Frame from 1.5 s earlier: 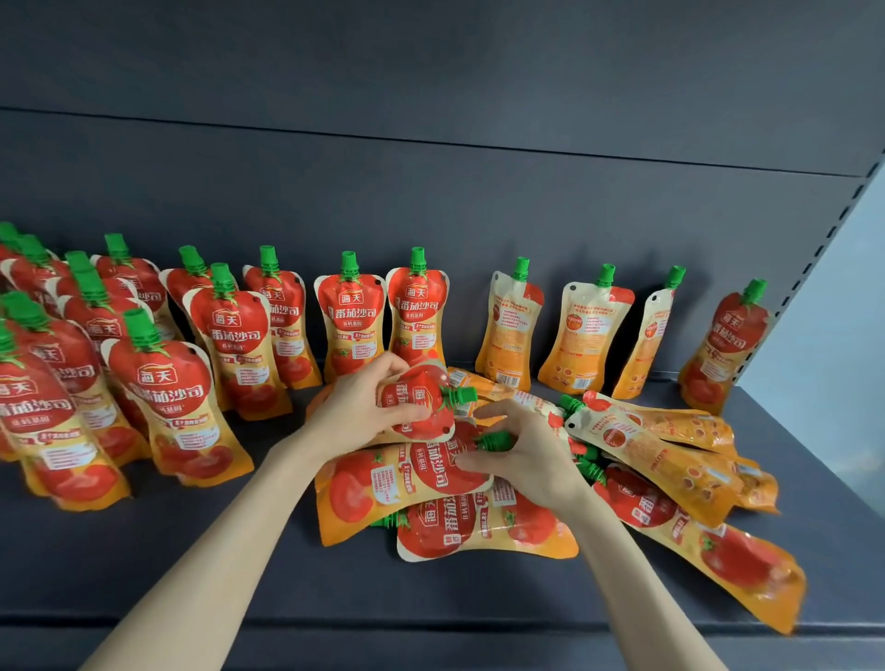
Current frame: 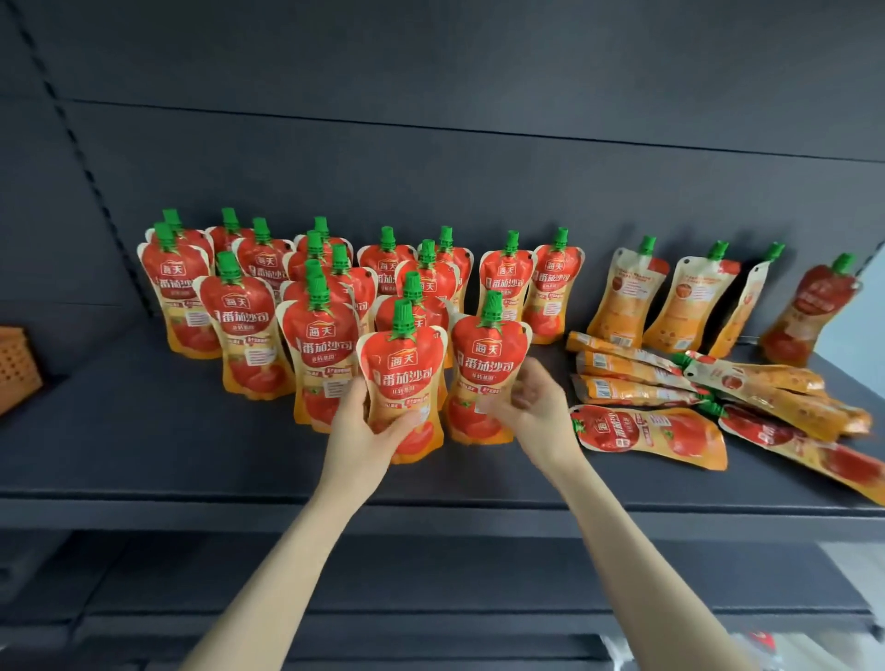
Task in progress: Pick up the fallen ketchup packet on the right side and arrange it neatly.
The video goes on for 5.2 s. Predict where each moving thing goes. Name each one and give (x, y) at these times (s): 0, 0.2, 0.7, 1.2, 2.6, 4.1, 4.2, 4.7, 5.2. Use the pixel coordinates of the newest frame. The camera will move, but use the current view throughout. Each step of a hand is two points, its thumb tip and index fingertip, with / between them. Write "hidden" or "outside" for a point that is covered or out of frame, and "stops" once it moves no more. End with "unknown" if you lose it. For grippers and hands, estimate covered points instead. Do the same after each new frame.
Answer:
left hand: (424, 407)/(396, 365) (417, 421)/(389, 384) (416, 428)/(376, 392) (414, 426)/(375, 390) (637, 345)/(630, 335) (662, 244)/(659, 230) (663, 259)/(657, 229) (647, 256)/(641, 245) (638, 287)/(629, 267)
right hand: (477, 394)/(489, 363) (476, 417)/(489, 392) (472, 412)/(494, 388) (474, 408)/(495, 388) (698, 345)/(688, 344) (700, 245)/(704, 234) (695, 251)/(707, 236) (702, 267)/(714, 248) (677, 283)/(692, 259)

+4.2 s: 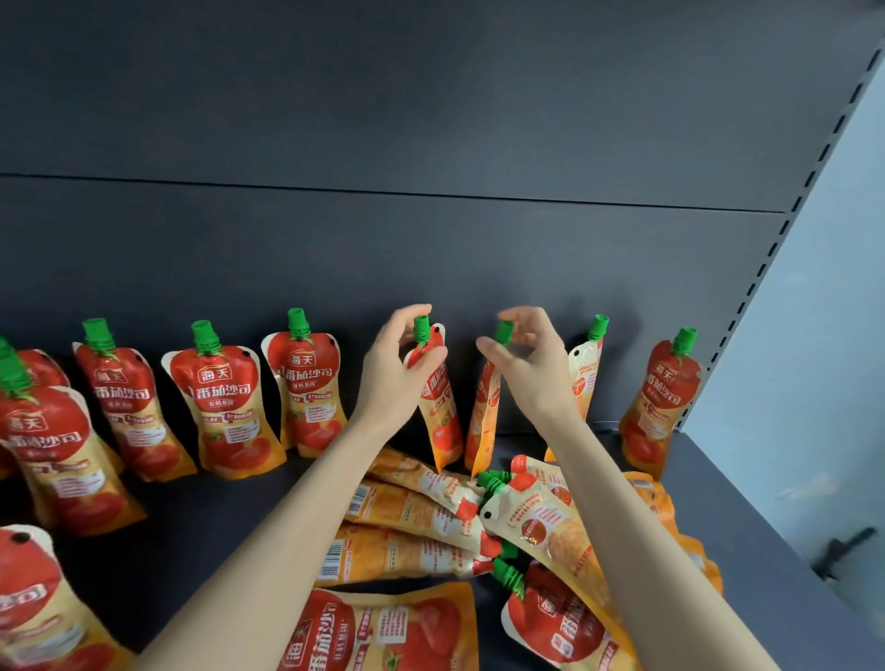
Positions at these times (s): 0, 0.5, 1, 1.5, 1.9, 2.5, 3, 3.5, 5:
red ketchup pouch with green cap: (436, 394) (416, 372) (422, 390) stops
red ketchup pouch with green cap: (582, 380) (582, 380) (582, 380) (582, 380) (582, 380) (582, 380) (582, 380) (582, 380) (600, 393)
red ketchup pouch with green cap: (660, 405) (660, 405) (660, 405) (660, 405) (660, 405) (660, 405) (660, 405) (660, 405) (692, 391)
left hand: (442, 347)/(433, 306) (421, 343)/(412, 329) (424, 383)/(418, 353) (431, 388)/(419, 356) (422, 393)/(412, 361) (426, 391)/(402, 364) (412, 391)/(386, 363) (588, 351)/(580, 325) (617, 343)/(603, 336)
right hand: (482, 336)/(499, 315) (495, 358)/(506, 332) (473, 376)/(491, 343) (482, 384)/(509, 345) (486, 386)/(511, 348) (488, 387)/(513, 356) (513, 391)/(529, 361) (671, 373)/(668, 362) (681, 346)/(686, 343)

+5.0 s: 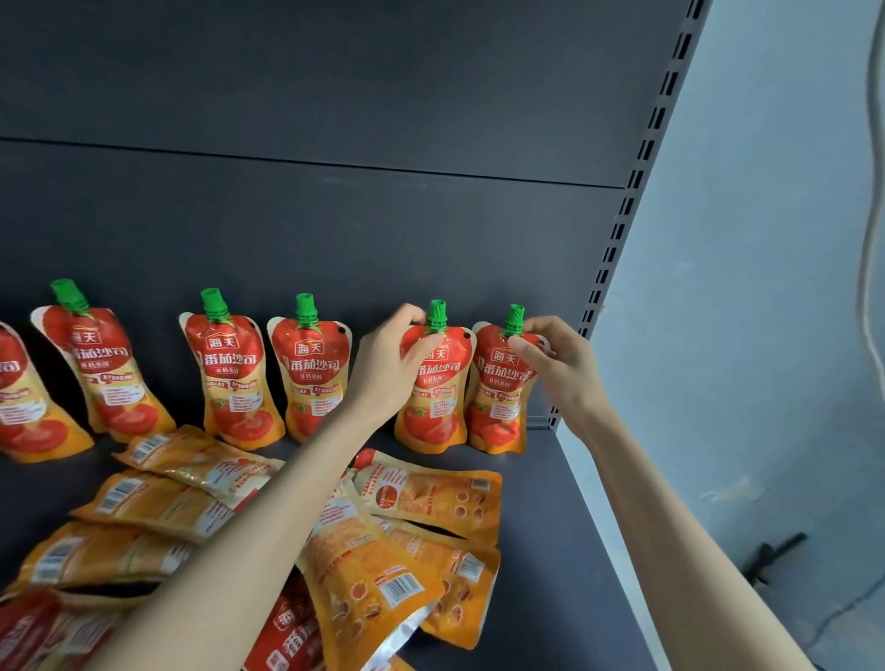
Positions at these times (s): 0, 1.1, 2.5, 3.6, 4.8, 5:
red ketchup pouch with green cap: (434, 385) (434, 393) (377, 428) stops
red ketchup pouch with green cap: (357, 570) (357, 570) (345, 558) (334, 516) (381, 446) (377, 449)
red ketchup pouch with green cap: (429, 495) (429, 495) (405, 519) (493, 468) (501, 451) (501, 450)
left hand: (439, 330)/(431, 322) (435, 360)/(407, 307) (336, 555)/(265, 473) (328, 483)/(321, 440) (406, 426)/(411, 402) (399, 419)/(407, 393)
right hand: (513, 335)/(516, 333) (507, 369)/(529, 327) (392, 518)/(425, 491) (523, 478)/(493, 460) (485, 467)/(491, 448) (486, 465)/(492, 445)

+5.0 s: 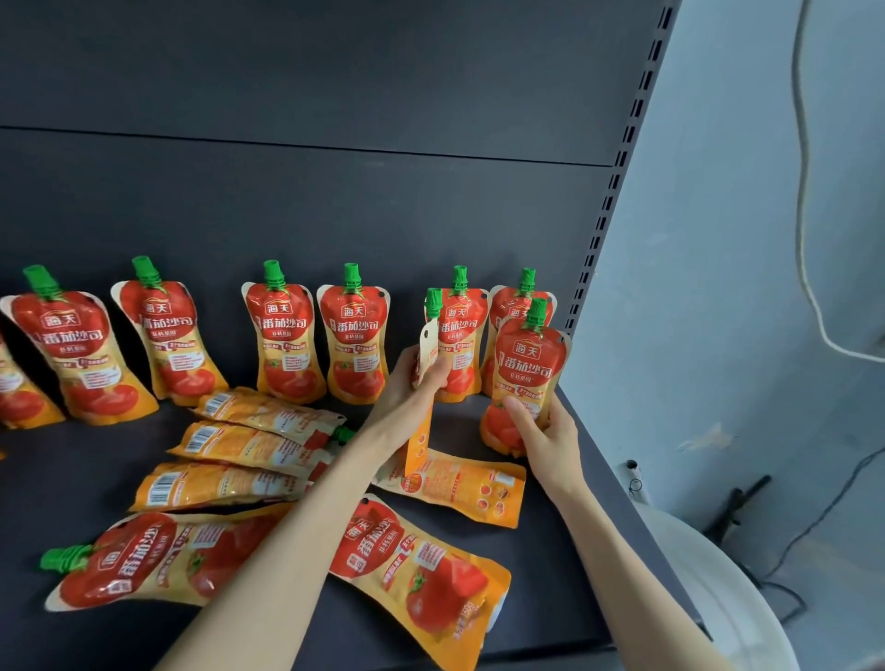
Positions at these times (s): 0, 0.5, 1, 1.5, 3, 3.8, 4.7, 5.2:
red ketchup pouch with green cap: (422, 387) (438, 381) (436, 380) (434, 369) (435, 353) stops
red ketchup pouch with green cap: (523, 383) (522, 384) (517, 377) (512, 370) (516, 348) stops
red ketchup pouch with green cap: (415, 574) (415, 574) (415, 574) (415, 574) (415, 574) (413, 591) (423, 499) (418, 448)
red ketchup pouch with green cap: (459, 484) (459, 484) (459, 484) (459, 484) (440, 488) (469, 584) (508, 486) (506, 441)
left hand: (446, 355)/(443, 340) (473, 361)/(430, 333) (452, 399)/(433, 362) (444, 398)/(427, 367) (425, 559)/(401, 523) (412, 585)/(352, 583) (417, 481)/(418, 466) (442, 498)/(423, 458)
right hand: (510, 397)/(512, 384) (507, 400)/(510, 387) (505, 407)/(518, 387) (500, 407)/(514, 378) (446, 505)/(457, 467) (493, 568)/(500, 562) (495, 493)/(501, 464) (489, 486)/(500, 443)

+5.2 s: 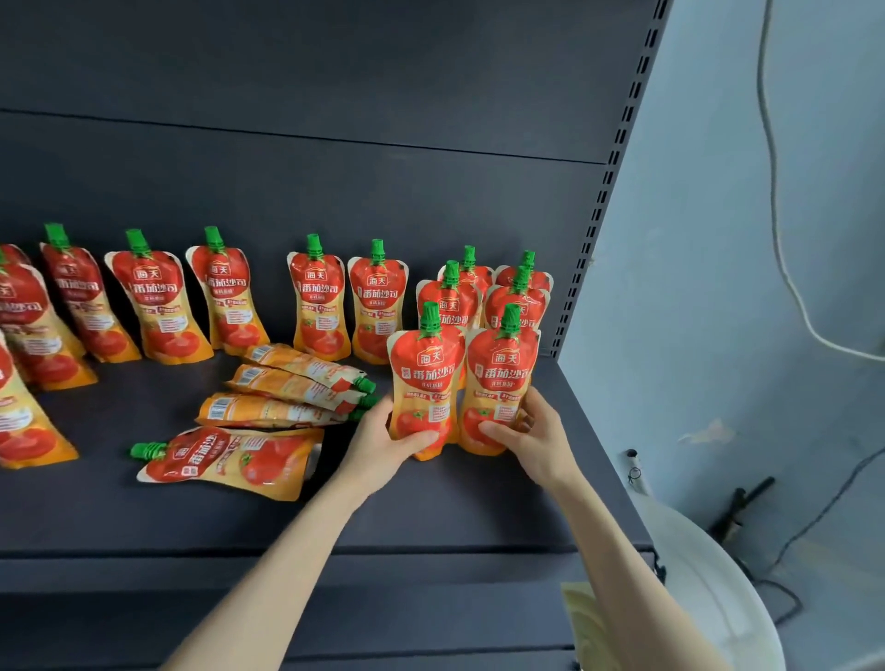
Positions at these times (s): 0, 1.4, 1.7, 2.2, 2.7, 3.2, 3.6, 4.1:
red ketchup pouch with green cap: (423, 387) (435, 371) stops
red ketchup pouch with green cap: (496, 386) (516, 375) stops
red ketchup pouch with green cap: (304, 367) (304, 367) (304, 367) (304, 367) (304, 367) (306, 382) (302, 378) (273, 334)
red ketchup pouch with green cap: (290, 389) (290, 389) (290, 389) (290, 389) (290, 389) (290, 389) (269, 395) (255, 370)
left hand: (440, 428)/(427, 396) (421, 436)/(402, 391) (355, 461)/(351, 436) (237, 388)/(241, 372) (279, 379)/(290, 359) (285, 385)/(289, 364) (278, 373)/(281, 361) (251, 353)/(244, 345)
right hand: (481, 425)/(493, 391) (520, 437)/(531, 412) (451, 462)/(451, 451) (303, 387)/(314, 378) (294, 402)/(311, 387) (297, 400)/(327, 383) (288, 390)/(326, 363) (273, 351)/(326, 297)

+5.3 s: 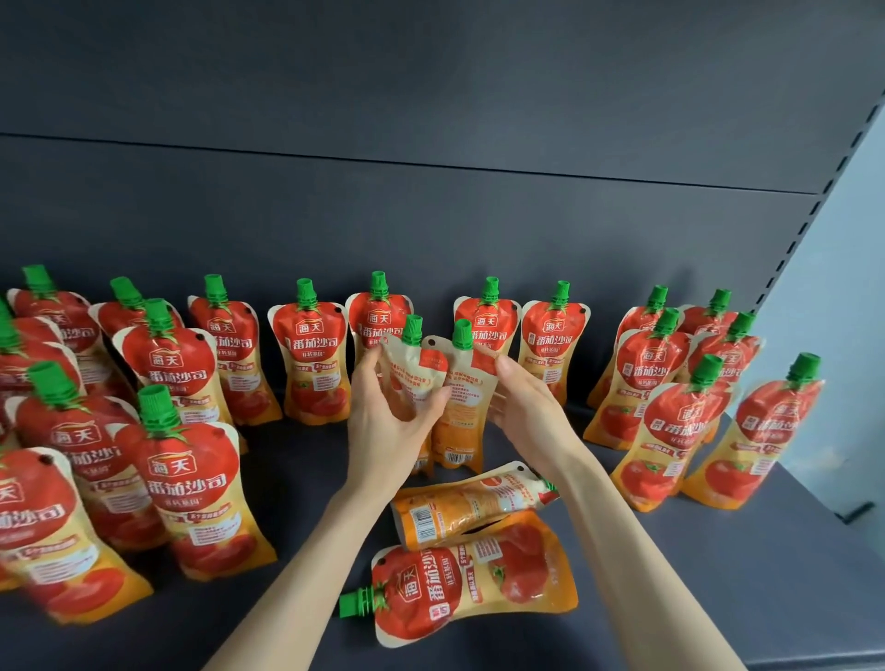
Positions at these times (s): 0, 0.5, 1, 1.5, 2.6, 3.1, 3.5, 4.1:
red ketchup pouch with green cap: (463, 398) (453, 401) (480, 390) (491, 385) stops
red ketchup pouch with green cap: (470, 504) (470, 504) (470, 504) (470, 504) (470, 504) (472, 505) (481, 531) (481, 566)
red ketchup pouch with green cap: (473, 578) (473, 578) (473, 578) (473, 578) (473, 578) (473, 578) (512, 620) (567, 628)
left hand: (449, 387)/(387, 339) (422, 387)/(417, 346) (396, 362)/(404, 351) (418, 399)/(405, 377) (412, 417)/(383, 381) (461, 523)/(443, 480) (484, 567)/(445, 516) (449, 593)/(439, 561)
right hand: (491, 359)/(462, 347) (442, 369)/(426, 350) (472, 360)/(500, 338) (480, 397)/(493, 362) (482, 412)/(501, 380) (490, 548)/(497, 522) (545, 637)/(526, 569) (615, 643)/(603, 592)

